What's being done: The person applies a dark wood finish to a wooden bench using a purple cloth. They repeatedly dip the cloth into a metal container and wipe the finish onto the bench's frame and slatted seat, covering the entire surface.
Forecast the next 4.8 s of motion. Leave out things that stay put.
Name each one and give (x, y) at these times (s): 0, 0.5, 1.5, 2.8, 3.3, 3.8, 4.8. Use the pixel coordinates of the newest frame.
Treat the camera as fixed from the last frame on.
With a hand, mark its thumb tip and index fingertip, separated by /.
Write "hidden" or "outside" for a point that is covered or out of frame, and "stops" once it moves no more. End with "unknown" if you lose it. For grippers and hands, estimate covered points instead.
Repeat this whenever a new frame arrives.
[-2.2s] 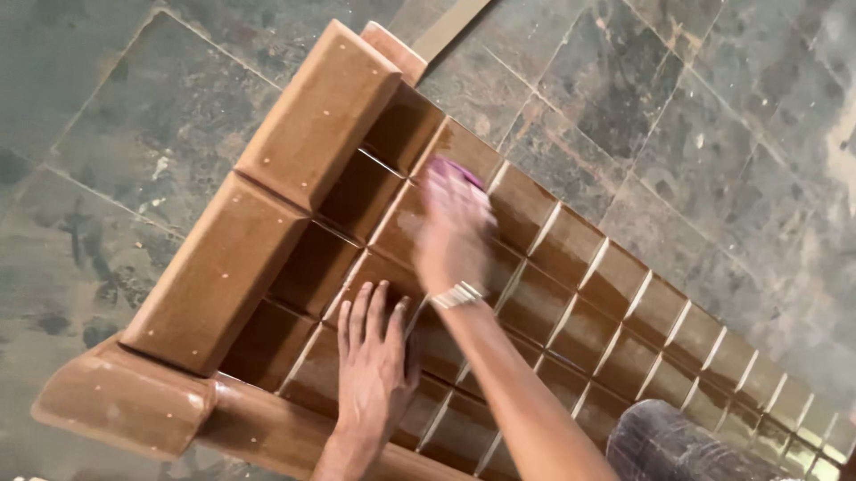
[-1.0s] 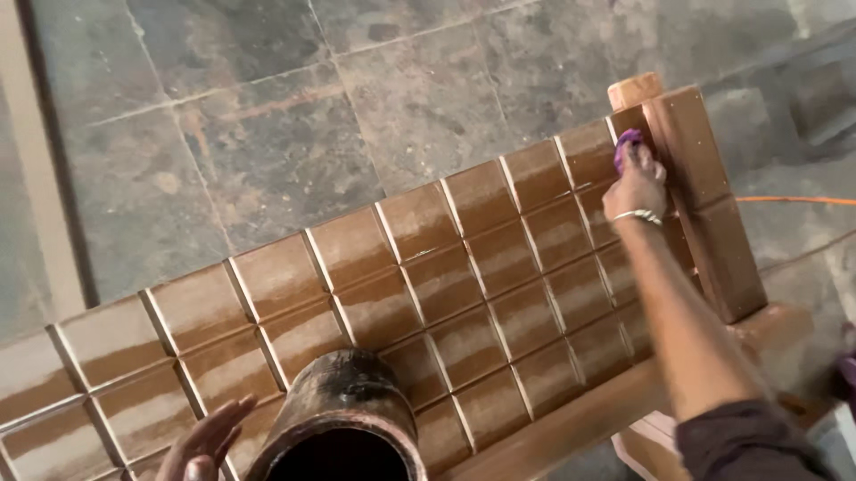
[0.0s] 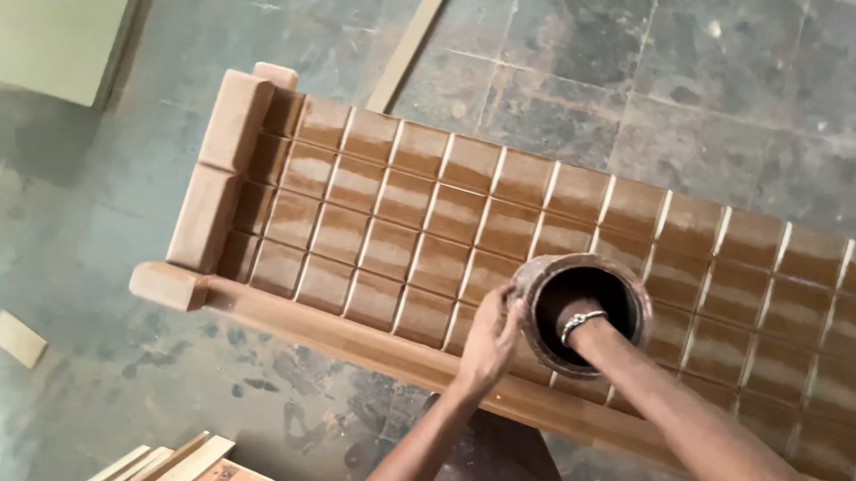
purple cloth: (592, 321) (520, 323) (694, 435) outside outside outside outside
stained metal can: (578, 310) (546, 299) (441, 269) stops
left hand: (519, 304)/(512, 287) (486, 292)/(485, 278) (704, 423)/(706, 385) (796, 436)/(784, 398) (809, 431)/(796, 395) (822, 427)/(809, 392) (830, 405)/(807, 373)
right hand: (557, 314)/(550, 307) (537, 328)/(528, 320) (720, 425)/(687, 401) outside outside outside outside

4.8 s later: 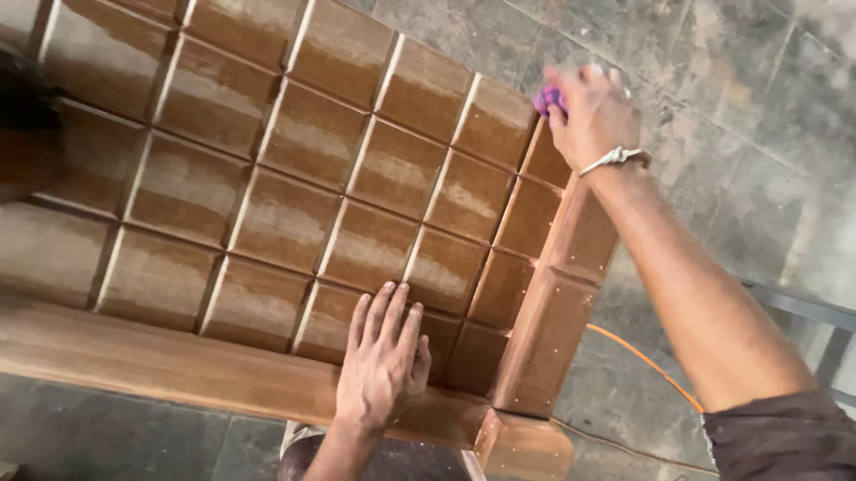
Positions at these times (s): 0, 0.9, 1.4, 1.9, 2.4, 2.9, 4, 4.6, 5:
purple cloth: (548, 100) (495, 74) (479, 71) (433, 205) (382, 297) (380, 331) (260, 239) (248, 201) (261, 78)
left hand: (420, 339)/(413, 302) (427, 336)/(418, 301) (424, 332)/(417, 299) (317, 337)/(308, 305) (300, 337)/(292, 306) (296, 340)/(289, 306) (165, 271)/(136, 222) (147, 263)/(129, 215) (137, 260)/(128, 218)
right hand: (543, 113)/(545, 90) (516, 96)/(493, 58) (502, 96)/(476, 76) (455, 225)/(428, 218) (395, 333)/(371, 324) (398, 352)/(375, 344) (272, 273)/(247, 264) (248, 217)/(236, 196) (264, 103)/(259, 88)

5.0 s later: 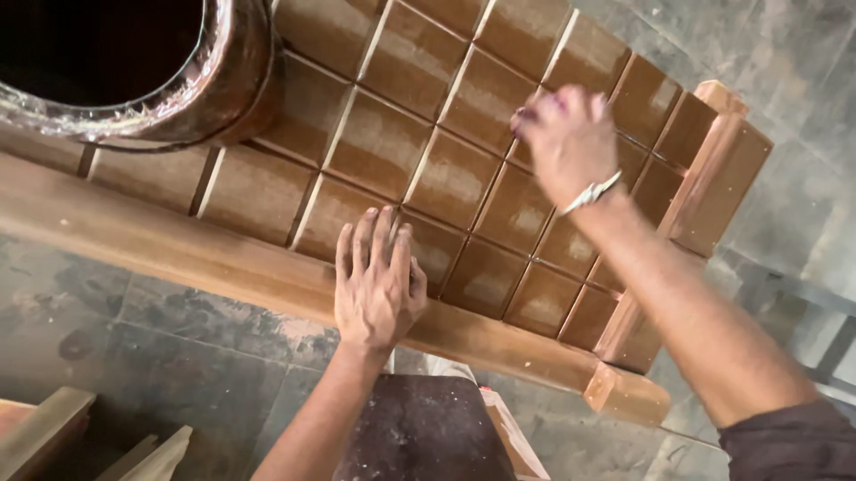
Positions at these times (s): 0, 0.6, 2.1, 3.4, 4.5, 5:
purple cloth: (527, 119) (503, 207) (574, 34) (525, 12) (498, 209) (633, 84)
left hand: (408, 261)/(402, 225) (410, 262)/(408, 227) (419, 271)/(411, 236) (403, 286)/(402, 242) (409, 281)/(409, 240) (422, 283)/(425, 246)
right hand: (527, 140)/(518, 125) (500, 187)/(506, 168) (579, 62)/(579, 27) (551, 37)/(527, 23) (533, 248)/(511, 223) (641, 132)/(633, 92)

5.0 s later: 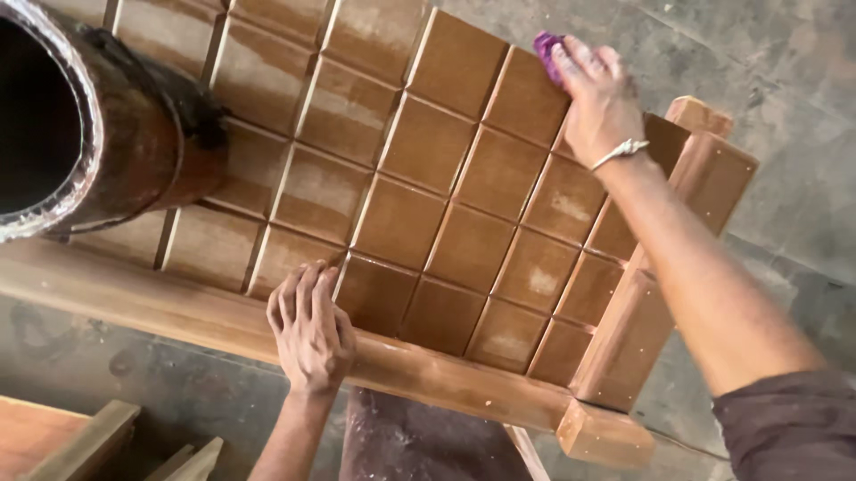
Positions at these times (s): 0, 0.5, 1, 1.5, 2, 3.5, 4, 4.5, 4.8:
purple cloth: (551, 55) (535, 227) (475, 340) (590, 113) (571, 210) (449, 364) (364, 316) (393, 213) (424, 258)
stained metal can: (91, 127) (91, 127) (91, 127) (91, 127) (91, 127) (91, 127) (91, 127) (91, 127) (31, 53)
left hand: (332, 305)/(329, 268) (342, 302)/(341, 266) (393, 324)/(403, 285) (396, 325)/(406, 288) (401, 326)/(413, 290) (290, 304)/(293, 264) (128, 293)/(127, 260) outside outside
right hand: (577, 108)/(552, 64) (575, 258)/(548, 217) (501, 366)/(479, 327) (597, 167)/(587, 120) (576, 241)/(586, 198) (442, 373)/(432, 350) (371, 341)/(358, 308) (408, 237)/(393, 210) (439, 243)/(429, 227)

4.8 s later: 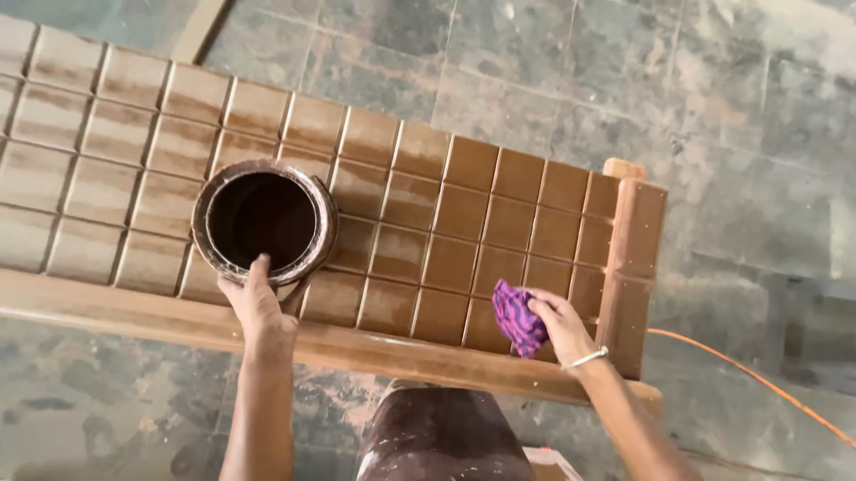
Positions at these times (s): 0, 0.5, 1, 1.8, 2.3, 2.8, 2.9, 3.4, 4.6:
purple cloth: (519, 318) (494, 285) (552, 313) (627, 349) (509, 305) (524, 207) (520, 218) (526, 165) (508, 365)
stained metal can: (265, 224) (387, 246) (530, 264) (586, 256) (651, 256) stops
left hand: (262, 259)/(228, 254) (362, 281)/(328, 249) (497, 280)/(464, 235) (548, 253)/(521, 234) (458, 270)/(463, 246) (469, 265)/(473, 228) (470, 261)/(473, 228) (475, 259)/(475, 226) (469, 257)/(466, 222)
right hand: (529, 303)/(517, 294) (510, 297)/(496, 264) (512, 271)/(499, 259) (641, 329)/(626, 318) (505, 308)/(514, 290) (518, 214)/(525, 202) (514, 227)/(520, 215) (520, 172)/(527, 165) (510, 375)/(501, 363)

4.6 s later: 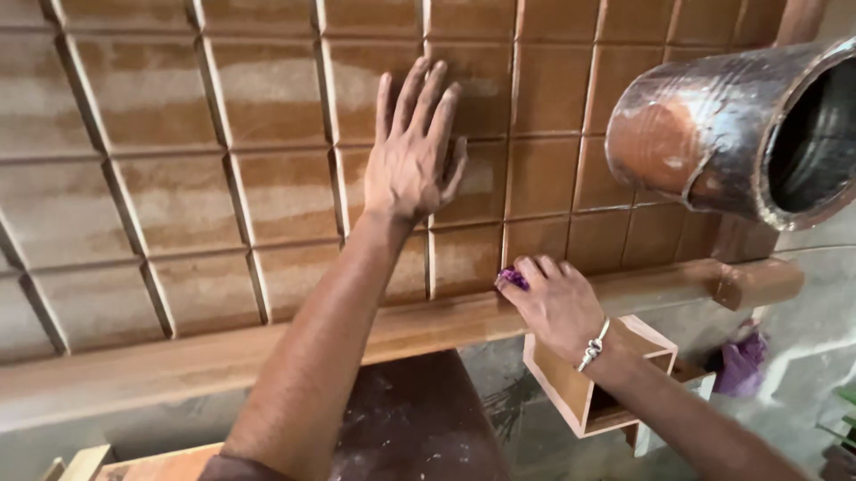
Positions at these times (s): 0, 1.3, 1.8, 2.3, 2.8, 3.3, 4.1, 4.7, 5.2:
purple cloth: (512, 279) (429, 260) (429, 225) (421, 89) outside outside outside outside (337, 188)
left hand: (456, 145)/(446, 83) (325, 182)/(294, 133) (324, 160)/(284, 109) (324, 152)/(281, 97) (325, 141)/(283, 85) (329, 138)/(288, 80) (331, 136)/(292, 81) (318, 152)/(271, 80) (214, 228)/(172, 172)
right hand: (517, 292)/(502, 276) (451, 265)/(428, 249) (442, 236)/(419, 216) (423, 106)/(407, 94) outside outside outside outside (351, 196)/(339, 204)

